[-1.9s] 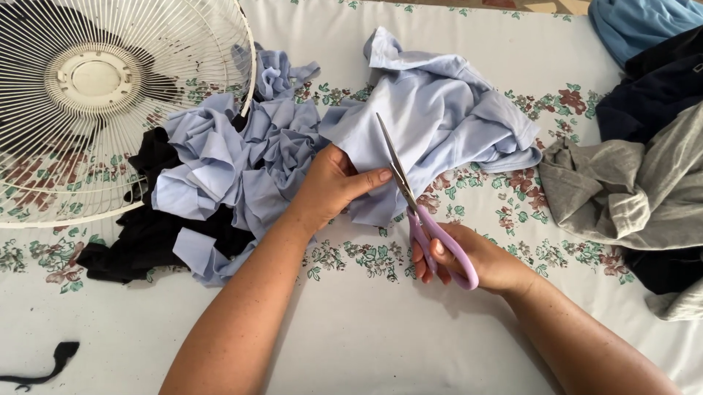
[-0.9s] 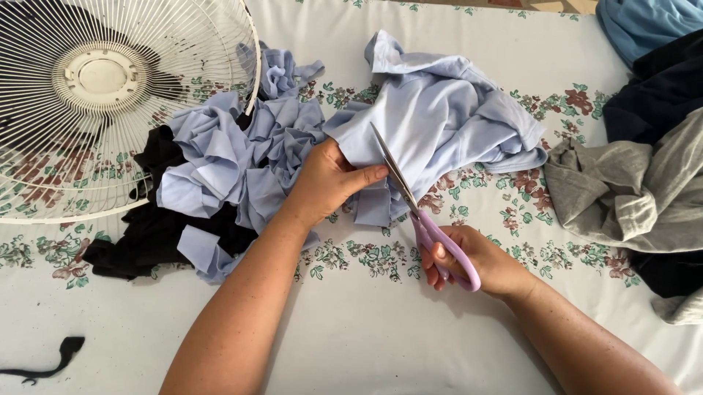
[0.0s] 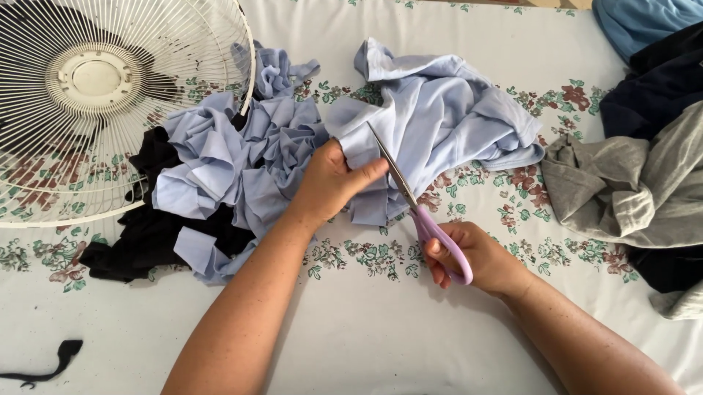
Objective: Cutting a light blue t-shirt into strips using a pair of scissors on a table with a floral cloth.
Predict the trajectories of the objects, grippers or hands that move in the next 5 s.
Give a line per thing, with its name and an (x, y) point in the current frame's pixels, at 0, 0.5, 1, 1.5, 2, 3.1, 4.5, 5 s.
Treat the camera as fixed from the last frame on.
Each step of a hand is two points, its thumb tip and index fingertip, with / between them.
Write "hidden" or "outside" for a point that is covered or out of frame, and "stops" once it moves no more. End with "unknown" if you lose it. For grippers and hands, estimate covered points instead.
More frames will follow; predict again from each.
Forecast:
purple-handled scissors: (420, 211) (421, 212) (421, 214) (419, 213) (420, 212) (496, 35) (432, 234) (423, 231)
light blue t-shirt with badge: (439, 118) (439, 121) (439, 122) (438, 122) (438, 123) (415, 72) (409, 96) (407, 95)
left hand: (383, 165)/(381, 136) (386, 169)/(382, 143) (392, 168)/(385, 144) (380, 151)/(378, 143) (377, 156)/(377, 127) (385, 164)/(393, 152) (388, 188)/(381, 129) (391, 194)/(386, 134)
right hand: (426, 246)/(435, 267) (437, 245)/(430, 264) (432, 243)/(427, 263) (429, 241)/(427, 263) (426, 243)/(436, 267) (473, 9)/outside (457, 267)/(428, 286) (439, 257)/(424, 281)

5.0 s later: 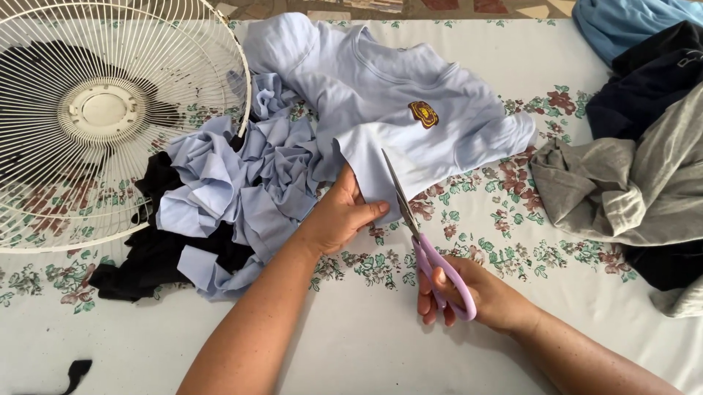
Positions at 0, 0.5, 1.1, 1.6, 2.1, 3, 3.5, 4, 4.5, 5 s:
purple-handled scissors: (421, 241) (415, 236) (421, 246) (409, 255) (421, 245) (420, 242) (419, 240) (415, 239) (414, 232) (409, 230)
left hand: (387, 207)/(379, 150) (393, 199)/(385, 157) (400, 210)/(392, 164) (347, 154)/(372, 170) (372, 194)/(373, 151) (373, 183)/(374, 149) (381, 194)/(376, 150) (372, 184)/(370, 143) (386, 196)/(377, 149) (369, 174)/(369, 150)
right hand: (437, 266)/(425, 290) (425, 270)/(416, 286) (430, 288)/(426, 286) (426, 300)/(435, 305) (435, 287)/(429, 297) (434, 280)/(437, 304) (436, 277)/(438, 304) (425, 284)/(441, 301) (427, 272)/(433, 294) (419, 265)/(433, 291)

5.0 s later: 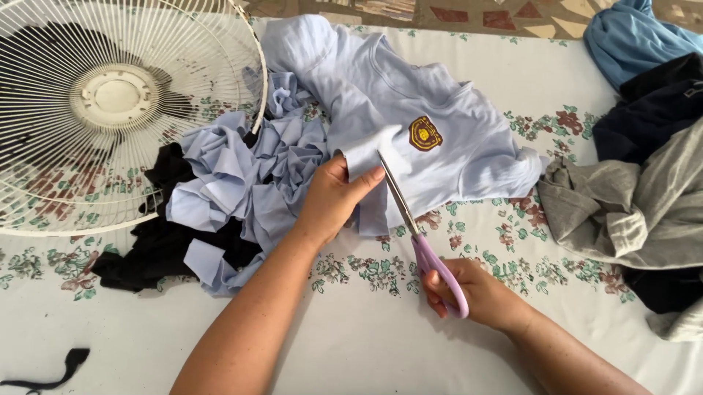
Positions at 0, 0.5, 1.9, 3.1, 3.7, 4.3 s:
purple-handled scissors: (418, 237) (421, 236) (421, 234) (418, 243) (390, 105) (573, 73)
light blue t-shirt with badge: (406, 123) (407, 123) (409, 125) (408, 133) (408, 159) (452, 142)
left hand: (385, 178)/(385, 155) (394, 195)/(392, 157) (389, 179)/(387, 155) (341, 145)/(356, 157) (391, 237)/(400, 217) (396, 188)/(401, 191)
right hand: (427, 273)/(439, 300) (430, 271)/(440, 299) (429, 269)/(444, 299) (426, 284)/(442, 300) (370, 138)/(394, 142) (524, 95)/(523, 104)

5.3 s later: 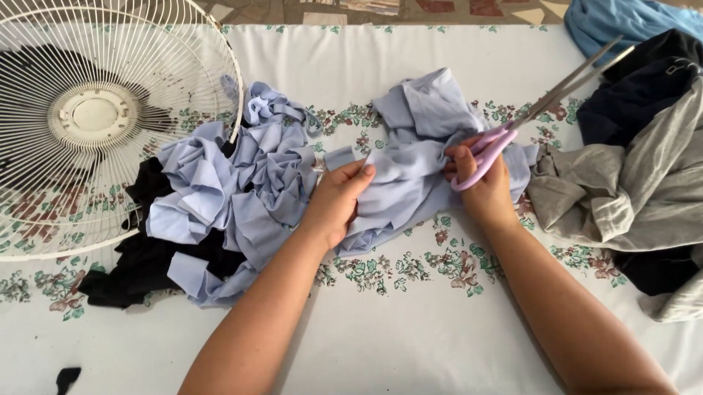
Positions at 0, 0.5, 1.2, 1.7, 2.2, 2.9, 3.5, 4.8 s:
purple-handled scissors: (512, 127) (445, 179) (421, 271) (418, 257) (416, 250) stops
light blue t-shirt with badge: (426, 165) (424, 154) (438, 152) stops
left hand: (366, 168)/(379, 166) (351, 168)/(362, 169) (368, 185)/(368, 149) (381, 196)/(374, 152) (388, 203)/(384, 167) (375, 189)/(380, 168) (383, 203)/(377, 154) (383, 186)/(383, 163)
right hand: (459, 149)/(459, 149) (439, 217)/(435, 211) (445, 305)/(437, 331) (437, 288)/(422, 317) (431, 286)/(419, 310) (431, 288)/(418, 306) (429, 285)/(418, 307) (420, 284)/(427, 310)

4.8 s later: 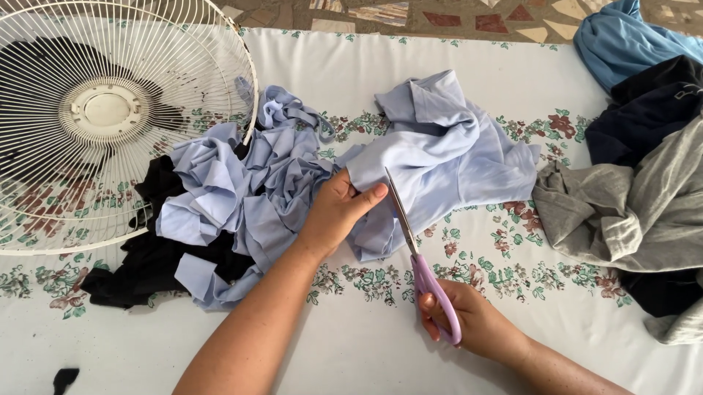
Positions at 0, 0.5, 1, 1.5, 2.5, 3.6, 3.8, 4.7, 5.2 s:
purple-handled scissors: (416, 257) (422, 253) (423, 252) (420, 251) (449, 221) (491, 173) (508, 174) (557, 161) (484, 185)
light blue t-shirt with badge: (439, 159) (443, 157) (442, 157) (445, 157) (446, 156) (460, 157) (454, 149) (470, 171) (464, 185)
left hand: (387, 194)/(388, 171) (403, 220)/(397, 178) (404, 214)/(398, 181) (387, 189)/(388, 165) (382, 230)/(369, 183) (436, 240)/(424, 189) (366, 169)/(346, 134) (429, 212)/(405, 183) (429, 220)/(427, 209)
right hand: (422, 293)/(428, 320) (434, 286)/(426, 312) (434, 285)/(426, 310) (426, 286)/(433, 313) (451, 251)/(438, 279) (500, 211)/(515, 193) (510, 206)/(514, 192) (519, 188)/(536, 180) (474, 216)/(489, 209)

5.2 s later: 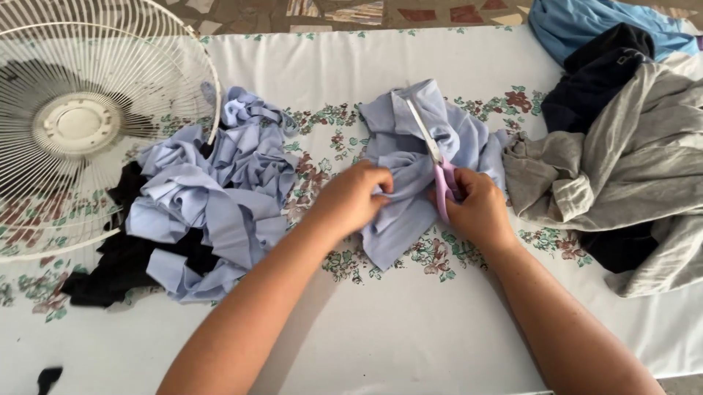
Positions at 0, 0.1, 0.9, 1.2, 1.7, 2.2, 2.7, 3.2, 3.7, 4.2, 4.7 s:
purple-handled scissors: (439, 162) (445, 158) (449, 154) (447, 149) (419, 94) (408, 28) (409, 108) (426, 131) (423, 134) (399, 150) (351, 202)
light blue t-shirt with badge: (420, 165) (416, 165) (405, 147) (402, 122) (393, 130) (375, 114) (370, 112) (389, 118) (391, 127) (395, 125) (383, 125)
left hand: (388, 202)/(386, 191) (380, 184)/(379, 170) (353, 186)/(354, 169) (342, 133)/(339, 118) (356, 149)/(348, 130) (312, 124)/(313, 128) (299, 111)/(294, 112) (337, 160)/(331, 113) (331, 183)/(308, 154) (326, 172)/(305, 151) (309, 156)/(293, 147)
right hand: (432, 194)/(447, 186) (432, 191)/(446, 185) (437, 182)/(453, 169) (424, 186)/(432, 174) (397, 140)/(413, 123) (392, 57)/(407, 59) (389, 149)/(401, 144) (419, 167)/(425, 160) (414, 175)/(424, 171) (414, 176)/(416, 164) (355, 213)/(363, 207)

